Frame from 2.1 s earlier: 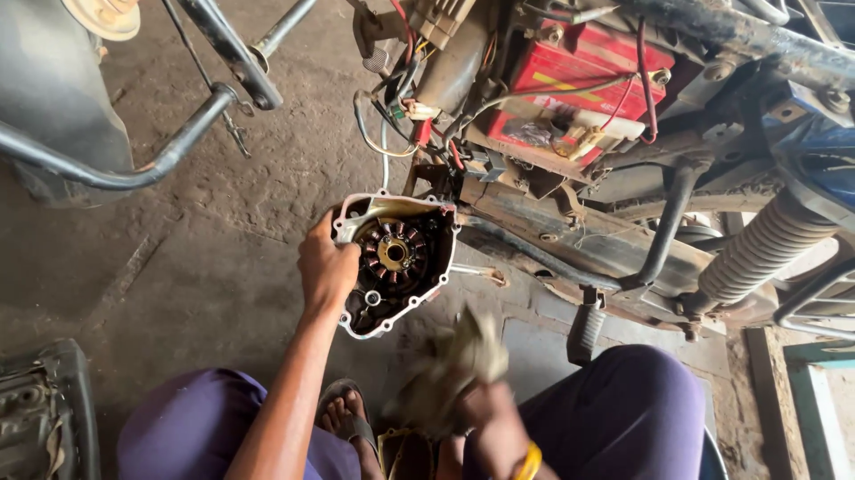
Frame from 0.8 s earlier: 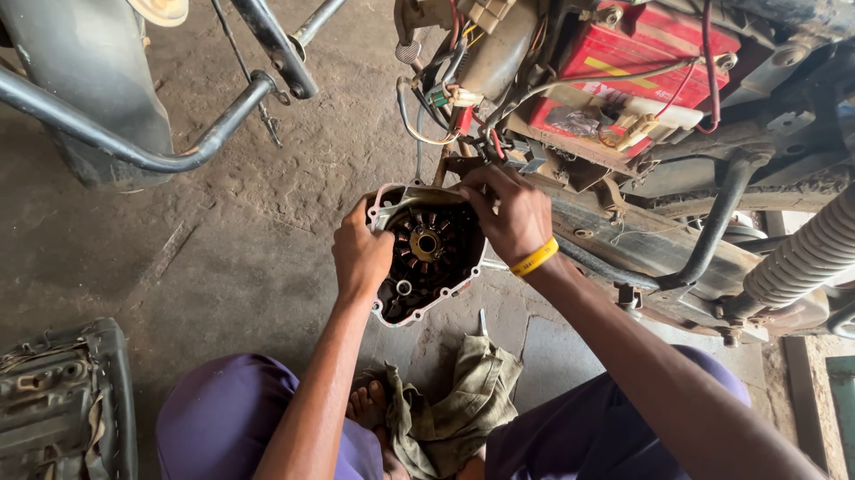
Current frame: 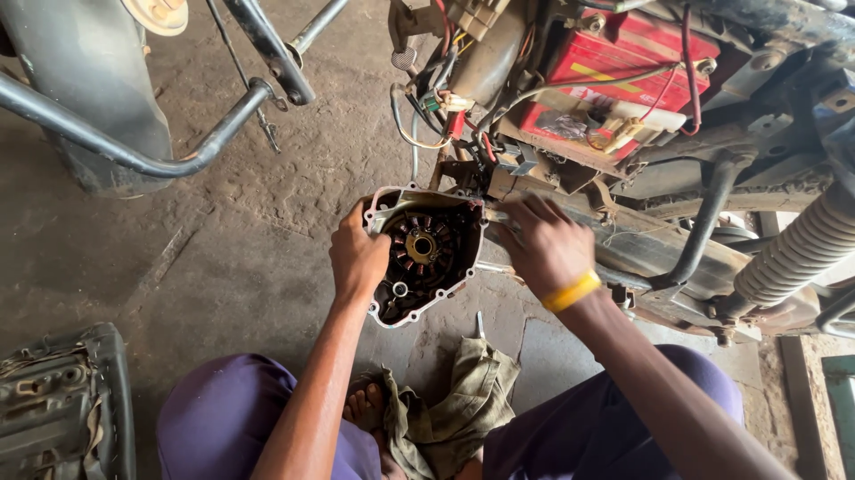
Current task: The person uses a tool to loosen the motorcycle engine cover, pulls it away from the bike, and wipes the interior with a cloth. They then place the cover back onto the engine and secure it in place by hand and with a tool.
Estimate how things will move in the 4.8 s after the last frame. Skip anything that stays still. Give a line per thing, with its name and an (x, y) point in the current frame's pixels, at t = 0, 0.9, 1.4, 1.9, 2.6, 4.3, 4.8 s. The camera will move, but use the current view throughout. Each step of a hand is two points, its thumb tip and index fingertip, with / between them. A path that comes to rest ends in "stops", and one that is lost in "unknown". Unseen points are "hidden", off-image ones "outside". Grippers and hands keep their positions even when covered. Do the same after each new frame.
engine cover with stator coil: (421, 253) (423, 252) (422, 254) (425, 251) (420, 256) (433, 281) (433, 281)
olive green cloth: (452, 408) (452, 408) (452, 408) (452, 408) (448, 414) (524, 441) (500, 432)
flat metal scraper blade: (480, 324) (480, 324) (480, 324) (480, 324) (480, 324) (737, 386) (690, 374)
small thin metal blade: (493, 213) (508, 237) (476, 216) (439, 193) hidden hidden hidden
left hand: (377, 240)/(378, 203) (378, 238)/(377, 206) (377, 237)/(377, 203) (383, 237)/(380, 204) (376, 235)/(370, 202) (496, 462)/(486, 450) (498, 463)/(488, 414)
right hand: (498, 226)/(494, 217) (524, 264)/(515, 248) (428, 206)/(458, 205) (436, 186)/(437, 189) (467, 392)/(466, 382) (714, 415)/(682, 403) unknown

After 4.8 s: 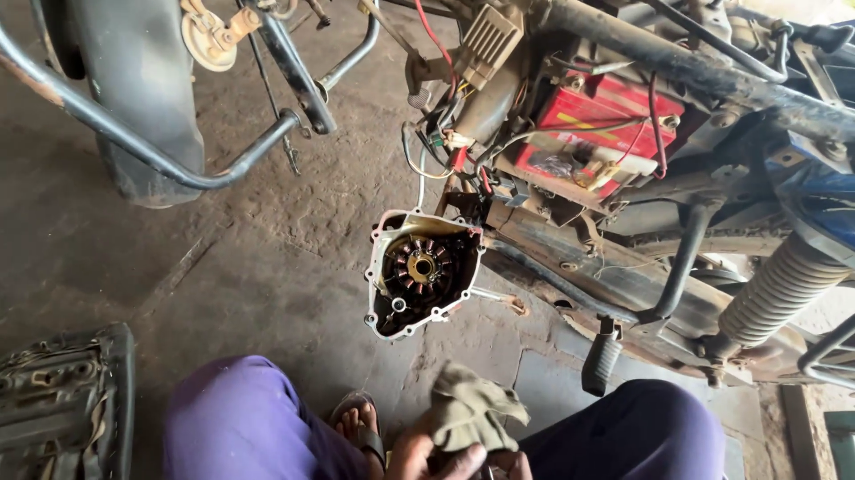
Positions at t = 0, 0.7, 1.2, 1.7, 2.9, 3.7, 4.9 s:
engine cover with stator coil: (422, 272) (422, 272) (410, 253) (411, 256) (409, 256) (411, 252) (418, 249)
olive green cloth: (473, 411) (429, 422) stops
flat metal scraper blade: (645, 367) (598, 356) (481, 233) (473, 230) (506, 231) (486, 238) hidden
left hand: (470, 441)/(464, 399) (445, 382)/(423, 376) (400, 213)/(395, 184) (389, 222)/(399, 190) (389, 226)/(404, 191) (395, 217)/(404, 187) (396, 211)/(410, 183)

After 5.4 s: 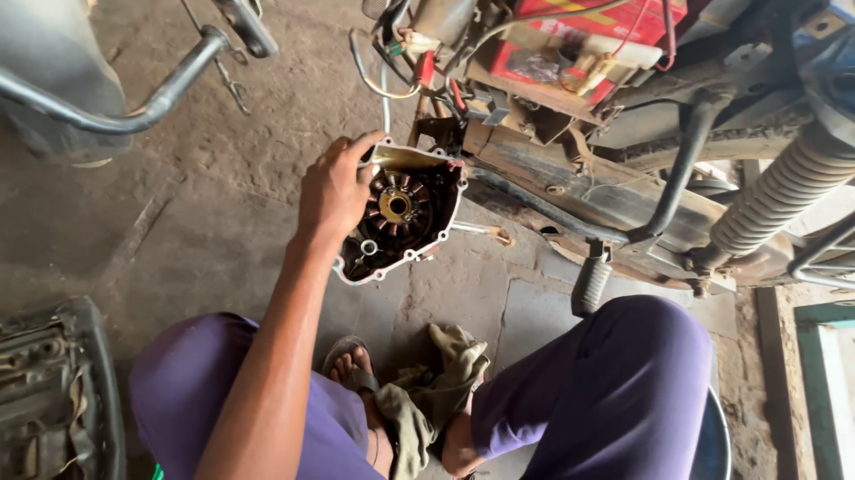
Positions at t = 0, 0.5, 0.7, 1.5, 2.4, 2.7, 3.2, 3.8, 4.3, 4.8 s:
flat metal scraper blade: hidden hidden (697, 387) (460, 205) (458, 189) (471, 185) (466, 184) (465, 191) (459, 188) (464, 183)

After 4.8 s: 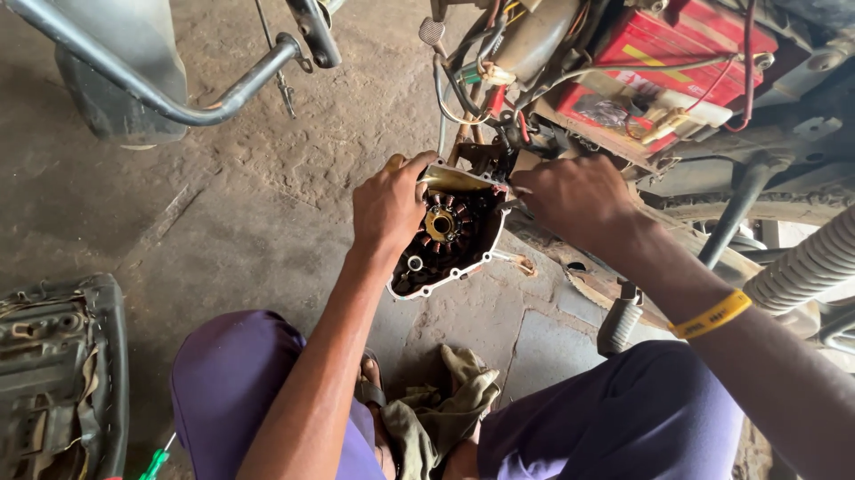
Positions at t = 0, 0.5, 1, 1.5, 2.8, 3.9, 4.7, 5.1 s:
flat metal scraper blade: (514, 203) (505, 196) (516, 237) (517, 216) (508, 236) (515, 261) (477, 286) (486, 277)
left hand: (420, 187)/(433, 153) (419, 184)/(432, 153) (416, 186)/(429, 151) (421, 183)/(430, 152) (418, 186)/(430, 152) (410, 190)/(424, 155) (420, 187)/(424, 154) (415, 188)/(415, 153)
right hand: (528, 188)/(525, 183) (520, 202)/(505, 193) (529, 252)/(520, 241) (522, 240)/(516, 239) (517, 246)/(510, 239) (518, 264)/(515, 260) (501, 282)/(494, 274) (484, 291)/(475, 281)

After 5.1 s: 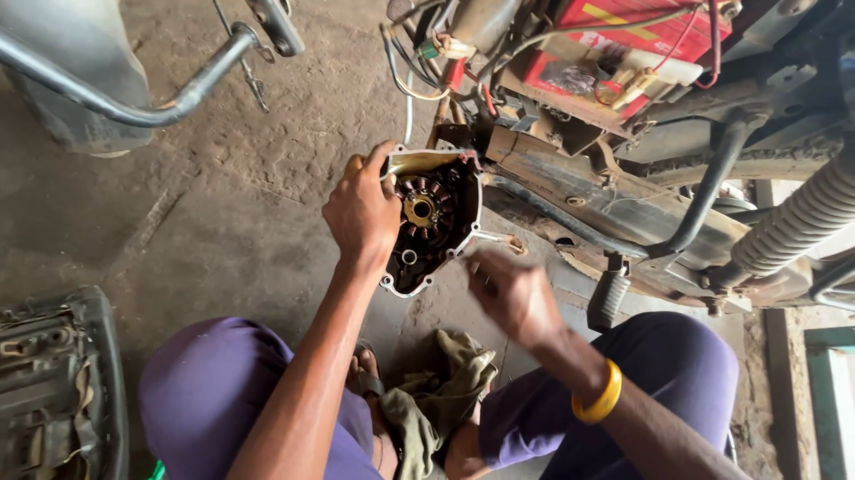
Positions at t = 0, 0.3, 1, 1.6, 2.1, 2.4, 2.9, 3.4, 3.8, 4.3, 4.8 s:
flat metal scraper blade: (469, 265) (462, 270) (478, 256) (471, 282) (471, 259) (496, 305) (481, 350) (467, 284) (477, 285) (467, 293) (452, 298)
right hand: (467, 279)/(458, 270) (461, 288)/(451, 277) (480, 276)/(476, 266) (484, 278)/(477, 274) (485, 255)/(479, 250) (468, 279)/(467, 288) (471, 275)/(467, 279) (457, 280)/(457, 279) (472, 282)/(472, 281) (476, 282)/(475, 284) (469, 287)/(469, 284)

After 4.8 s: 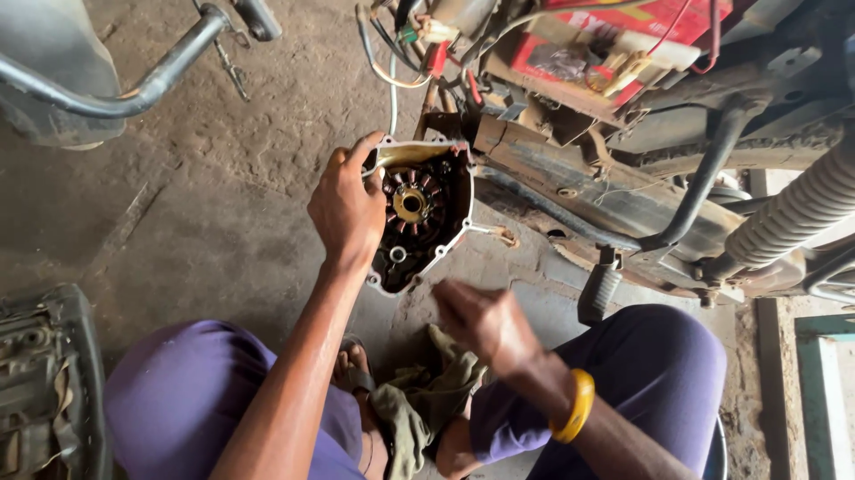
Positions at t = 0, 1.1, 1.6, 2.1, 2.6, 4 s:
engine cover with stator coil: (415, 212) (405, 205) (405, 201) (406, 203) (401, 190) (402, 183)
flat metal scraper blade: (438, 296) (429, 306) (432, 303) (431, 302) (437, 296) (464, 277)
left hand: (378, 175)/(373, 135) (372, 174)/(358, 139) (368, 175)/(353, 138) (369, 174)/(351, 139) (367, 174)/(348, 141) (363, 176)/(341, 156)
right hand: (455, 284)/(455, 281) (440, 294)/(440, 291) (446, 296)/(447, 288) stops

